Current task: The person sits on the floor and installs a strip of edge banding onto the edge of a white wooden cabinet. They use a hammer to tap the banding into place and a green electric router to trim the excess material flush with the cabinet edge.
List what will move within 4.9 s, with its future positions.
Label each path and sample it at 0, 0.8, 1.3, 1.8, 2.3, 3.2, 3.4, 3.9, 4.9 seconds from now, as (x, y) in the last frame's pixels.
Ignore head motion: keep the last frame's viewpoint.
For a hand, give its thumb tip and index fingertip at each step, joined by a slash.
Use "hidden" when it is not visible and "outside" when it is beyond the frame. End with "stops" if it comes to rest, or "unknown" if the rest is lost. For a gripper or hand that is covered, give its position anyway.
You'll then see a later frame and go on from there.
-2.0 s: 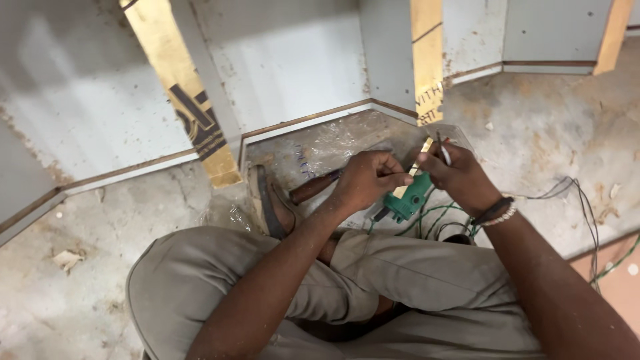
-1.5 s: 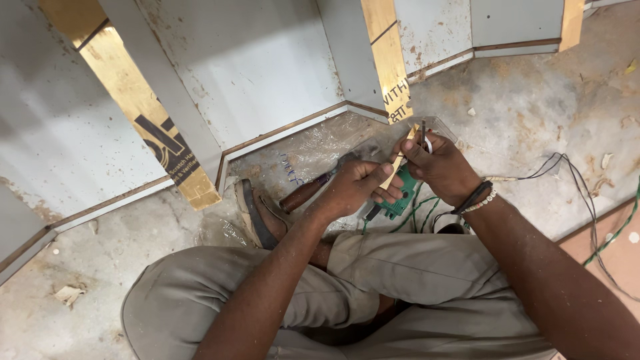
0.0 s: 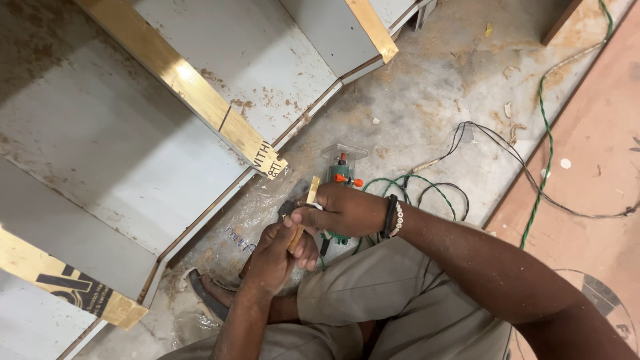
short gold edge banding strip with white back: (305, 211) (326, 210) (322, 213) (312, 217) (301, 220) (327, 219) (315, 194) hidden hidden
thin white edge banding strip: (313, 206) (333, 203) (328, 218) (318, 236) (315, 217) (335, 203) (349, 170) (378, 98) hidden
left hand: (286, 221)/(301, 250) (297, 219)/(314, 240) (325, 252)/(311, 209) (311, 235)/(309, 231) (294, 224)/(289, 219) (331, 226)/(325, 204) (312, 209)/(307, 197) (300, 148)/(302, 138) (278, 120)/(281, 117)
right hand: (296, 217)/(312, 230) (319, 219)/(321, 232) (321, 238)/(332, 231) (312, 259)/(327, 240) (312, 232)/(308, 221) (331, 220)/(333, 225) (337, 158)/(326, 171) (368, 102)/(367, 98) (345, 88)/(340, 80)

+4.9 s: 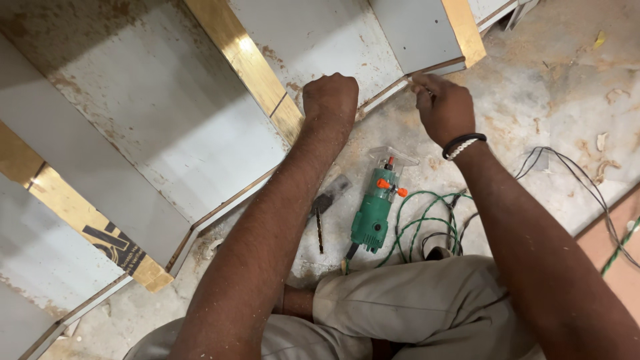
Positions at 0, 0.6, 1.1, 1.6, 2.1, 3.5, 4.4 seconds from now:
left hand: (335, 110)/(340, 106) (334, 116)/(339, 110) (336, 125)/(339, 117) (340, 125)/(340, 115) (344, 118)/(345, 110) stops
right hand: (419, 89)/(415, 79) (416, 83)/(413, 76) (412, 80)/(404, 86) (408, 83)/(398, 87) (403, 87)/(393, 95) (392, 99)/(387, 93) (385, 95)/(381, 95)

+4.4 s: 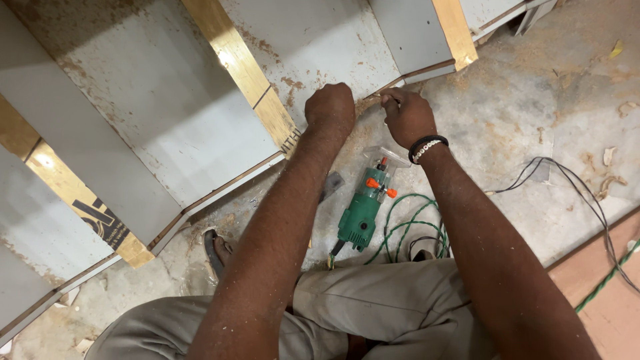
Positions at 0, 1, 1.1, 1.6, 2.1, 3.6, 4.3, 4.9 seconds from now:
right hand: (384, 97)/(381, 97) (395, 94)/(389, 94) (385, 97)/(381, 96) (399, 85)/(390, 94) (371, 101)/(368, 100) (387, 89)/(378, 101) (359, 104)/(354, 109) (387, 87)/(384, 89)

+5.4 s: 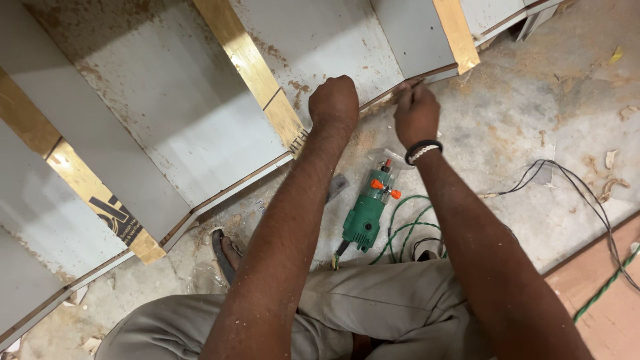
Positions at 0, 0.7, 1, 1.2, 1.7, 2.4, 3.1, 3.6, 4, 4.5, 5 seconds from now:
short gold edge banding strip with white back: (374, 105) (367, 104) (366, 108) (384, 99) (382, 99) (323, 185) (345, 191) (387, 115) (386, 98) (384, 78) (376, 67)
thin white edge banding strip: hidden (397, 88) (402, 98) (405, 105) (414, 123) (392, 121) (374, 119) (384, 115) (393, 110) (401, 100) (399, 114)
left hand: (343, 102)/(344, 101) (344, 109)/(343, 106) (356, 106)/(351, 103) (375, 98)/(367, 100) (369, 87)/(371, 98) (305, 186)/(314, 190) (324, 190)/(327, 186) (385, 106)/(372, 105) (375, 102)/(359, 101) (377, 78)/(364, 81) (369, 67)/(360, 67)
right hand: (405, 82)/(398, 93) (386, 87)/(382, 95) (402, 84)/(397, 91) (405, 79)/(396, 80) (400, 118)/(391, 111) (333, 152)/(329, 156) (368, 128)/(360, 129) (375, 123)/(367, 125) (382, 124)/(377, 123) (409, 113)/(401, 112) (393, 114)/(391, 110)

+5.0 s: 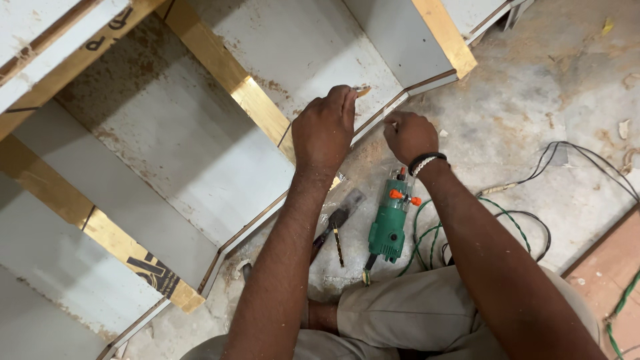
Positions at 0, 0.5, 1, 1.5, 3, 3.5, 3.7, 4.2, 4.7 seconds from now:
thin white edge banding strip: (394, 124) hidden hidden hidden hidden hidden hidden (379, 114) (433, 111)
right hand: (388, 125)/(386, 121) (375, 120)/(378, 121) (351, 148)/(352, 151) (349, 148)/(350, 147) (352, 143)/(350, 142) (340, 147)/(343, 146) (356, 143)/(354, 140) (374, 115)/(371, 118) (427, 109)/(426, 105)

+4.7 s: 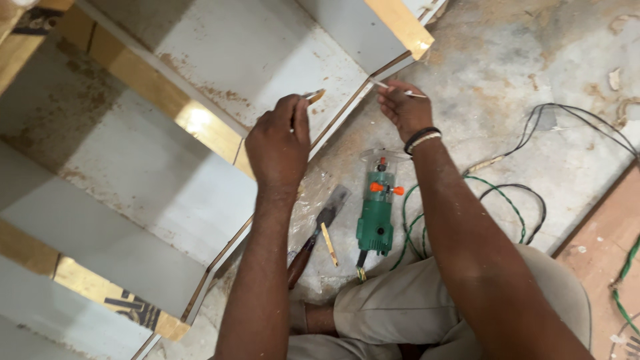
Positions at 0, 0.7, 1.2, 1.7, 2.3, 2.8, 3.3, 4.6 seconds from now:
short gold edge banding strip with white back: (314, 97) (316, 98) (320, 240) (300, 238) (284, 242) (279, 244) (285, 243) (426, 127)
thin white edge banding strip: (398, 90) (364, 108) (346, 167) (325, 215) (309, 230) (306, 239) (339, 200) (413, 25)
left hand: (303, 102)/(297, 103) (307, 98)/(302, 98) (319, 253)/(318, 250) (304, 250)/(309, 244) (289, 251)/(294, 250) (286, 254)/(288, 254) (290, 252)/(294, 244) (427, 147)/(424, 143)
right hand: (391, 90)/(390, 85) (356, 116)/(353, 118) (347, 176)/(344, 175) (330, 223)/(323, 219) (332, 218)/(322, 212) (323, 235)/(319, 227) (358, 194)/(353, 191) (429, 20)/(421, 24)

